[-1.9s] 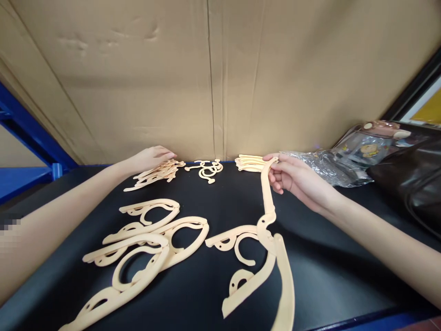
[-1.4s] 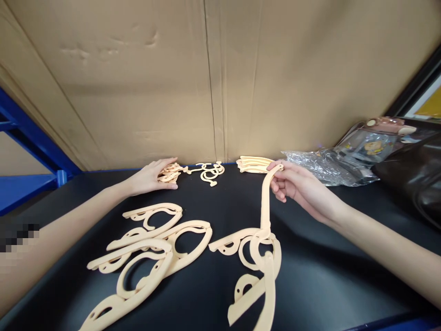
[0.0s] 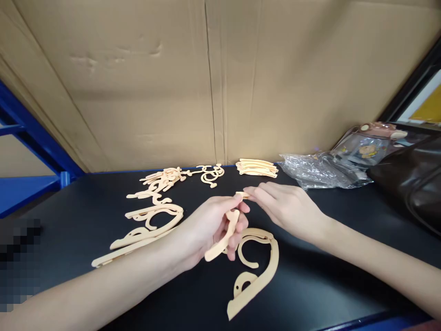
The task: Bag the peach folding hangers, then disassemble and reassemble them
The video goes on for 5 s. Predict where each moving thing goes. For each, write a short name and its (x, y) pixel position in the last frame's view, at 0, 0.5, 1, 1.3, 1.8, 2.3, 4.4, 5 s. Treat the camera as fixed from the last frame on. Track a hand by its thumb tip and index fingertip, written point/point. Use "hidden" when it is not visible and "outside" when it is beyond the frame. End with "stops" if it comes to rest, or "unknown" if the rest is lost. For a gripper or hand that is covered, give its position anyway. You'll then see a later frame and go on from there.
peach folding hanger: (157, 218) (157, 218) (157, 218) (157, 218) (157, 218) (157, 218) (157, 218) (169, 212)
peach hanger arm: (245, 196) (262, 183) (247, 164) (244, 165) hidden hidden hidden hidden
peach hanger end piece: (225, 237) (242, 200) (170, 176) hidden hidden hidden hidden hidden
pile of peach hanger end pieces: (161, 182) (161, 182) (161, 182) (161, 182) (161, 182) (161, 182) (170, 182) (156, 183)
left hand: (244, 195)/(248, 211) (242, 194)/(241, 215) (178, 175)/(181, 173) (195, 182)/(194, 168) (219, 185)/(213, 171) (222, 204)/(222, 186) (175, 187)/(181, 171) unknown
right hand: (255, 199)/(247, 199) (250, 175)/(248, 182) (247, 160)/(243, 162) (245, 164)/(239, 160) (250, 197)/(242, 191) (251, 222)/(243, 210) unknown

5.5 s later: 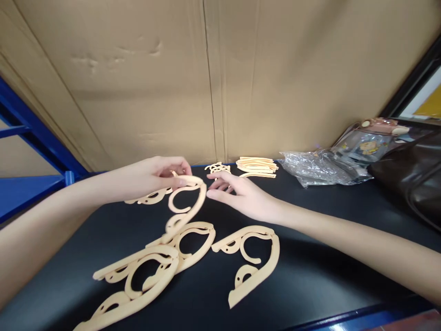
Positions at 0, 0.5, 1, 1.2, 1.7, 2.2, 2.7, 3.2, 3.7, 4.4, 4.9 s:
peach folding hanger: (185, 199) (233, 165) (272, 216) (274, 213) (278, 185) (275, 189) (226, 187) (224, 185) (222, 210) (208, 193) (209, 192)
peach hanger end piece: hidden (193, 196) (199, 193) (206, 186) (240, 188) (185, 176) hidden hidden hidden hidden hidden
left hand: (192, 178)/(184, 176) (198, 186)/(189, 188) (223, 173)/(222, 182) (224, 169)/(227, 176) (237, 186)/(239, 197) (187, 178)/(194, 179) (241, 183)/(245, 199) (240, 187)/(226, 198) (244, 217)/(228, 221) (208, 169)/(180, 181) (199, 187)/(215, 163)
right hand: (206, 194)/(205, 183) (247, 166)/(242, 165) (236, 176)/(242, 183) (238, 170)/(238, 172) (250, 155)/(245, 163) (255, 147)/(255, 151) (259, 152)/(260, 154) (238, 182)/(236, 182) (242, 205)/(244, 218) (251, 167)/(247, 164) (216, 195)/(211, 193)

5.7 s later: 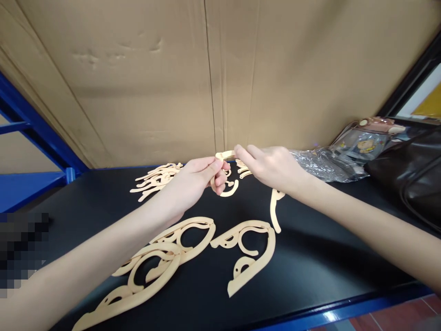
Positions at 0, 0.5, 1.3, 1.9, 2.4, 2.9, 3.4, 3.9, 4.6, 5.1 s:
peach folding hanger: (234, 156) (286, 169) (230, 166) (230, 191) hidden hidden hidden hidden hidden hidden
pile of peach hanger end pieces: (157, 178) (157, 178) (157, 178) (157, 178) (157, 178) (157, 178) (169, 180) (170, 177) (188, 172) (186, 172)
peach hanger hook: (226, 184) (220, 184) (218, 171) (218, 171) (218, 171) hidden hidden hidden hidden hidden
peach hanger end piece: hidden hidden (210, 187) (219, 207) (242, 198) (189, 147) (179, 164) hidden hidden hidden
left hand: (224, 159)/(229, 174) (229, 171)/(231, 182) (222, 170)/(228, 176) (234, 190)/(235, 197) (238, 196)/(240, 206) (201, 149)/(198, 151) (188, 169)/(189, 175) (164, 204)/(165, 169) (188, 175)/(187, 157) (205, 187)/(204, 173)
right hand: (255, 154)/(240, 155) (249, 147)/(249, 155) (258, 158)/(260, 154) (249, 184)/(244, 188) (244, 176)/(244, 185) (258, 157)/(252, 158) (257, 160)/(253, 162) (255, 163)/(248, 164) (255, 189)/(249, 189) (255, 191)/(248, 192)

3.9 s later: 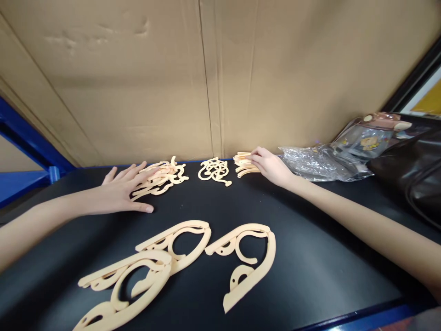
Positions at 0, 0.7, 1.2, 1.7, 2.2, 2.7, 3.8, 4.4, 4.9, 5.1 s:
peach folding hanger: (249, 254) (249, 254) (249, 254) (249, 254) (249, 254) (253, 199) (285, 208) (257, 205) (225, 187) (223, 196)
pile of peach hanger end pieces: (161, 178) (180, 173) (178, 173) (175, 171) (172, 173) (163, 178) stops
left hand: (156, 206)/(157, 169) (182, 175)/(181, 155) (200, 188)/(200, 172) (194, 181)/(197, 171) (190, 180)/(191, 169) (227, 180)/(236, 190) (242, 195)/(236, 212) (179, 153)/(169, 159) (218, 187)/(226, 189) (225, 189)/(227, 204)
right hand: (253, 161)/(247, 162) (254, 190)/(247, 190) (253, 192)/(246, 193) (252, 194)/(246, 196) (248, 231)/(242, 223) (263, 183)/(260, 182) (241, 161)/(245, 181) (269, 159)/(272, 160) (253, 181)/(267, 184) (250, 188)/(250, 181)

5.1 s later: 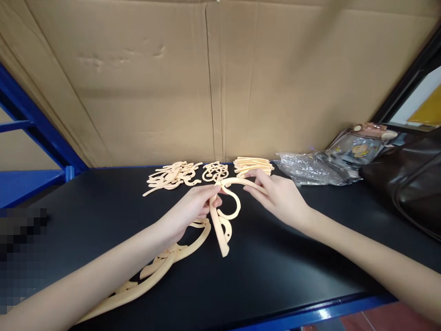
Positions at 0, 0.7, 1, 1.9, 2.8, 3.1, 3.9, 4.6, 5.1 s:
peach folding hanger: (223, 195) (220, 232) (199, 260) (213, 197) (238, 191) (240, 202) (236, 205) (241, 211) (237, 174)
left hand: (225, 186)/(226, 199) (240, 224)/(225, 235) (238, 249)/(223, 259) (211, 200)/(218, 192) (227, 183)/(232, 198) (219, 197)/(220, 209) (184, 155)/(183, 154) (198, 159)/(198, 161) (231, 170)/(230, 184)
right hand: (247, 186)/(247, 181) (247, 214)/(243, 220) (246, 183)/(244, 195) (222, 192)/(220, 211) (247, 187)/(247, 192) (247, 192)/(250, 203) (264, 155)/(269, 153) (275, 168)/(272, 167) (275, 166)/(271, 162)

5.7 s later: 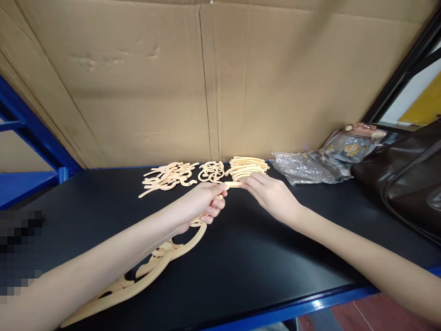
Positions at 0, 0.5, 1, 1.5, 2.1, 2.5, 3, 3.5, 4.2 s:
peach folding hanger: (183, 239) (183, 239) (183, 239) (183, 239) (189, 220) (224, 192) (251, 203) (279, 193) (217, 190)
peach hanger end piece: (215, 197) (221, 199) (190, 158) (176, 169) hidden hidden hidden hidden hidden
left hand: (225, 186)/(222, 195) (226, 190)/(225, 202) (193, 161)/(191, 168) (180, 172)/(180, 165) (196, 199)/(192, 203) (209, 184)/(206, 190) (226, 175)/(229, 187) (204, 162)/(202, 162) (232, 185)/(234, 189)
right hand: (244, 187)/(246, 190) (252, 199)/(246, 202) (250, 165)/(250, 167) (246, 167)/(244, 165) (203, 209)/(203, 210) (242, 185)/(238, 182) (243, 184)/(236, 185) (260, 158)/(255, 161) (255, 172)/(267, 168)

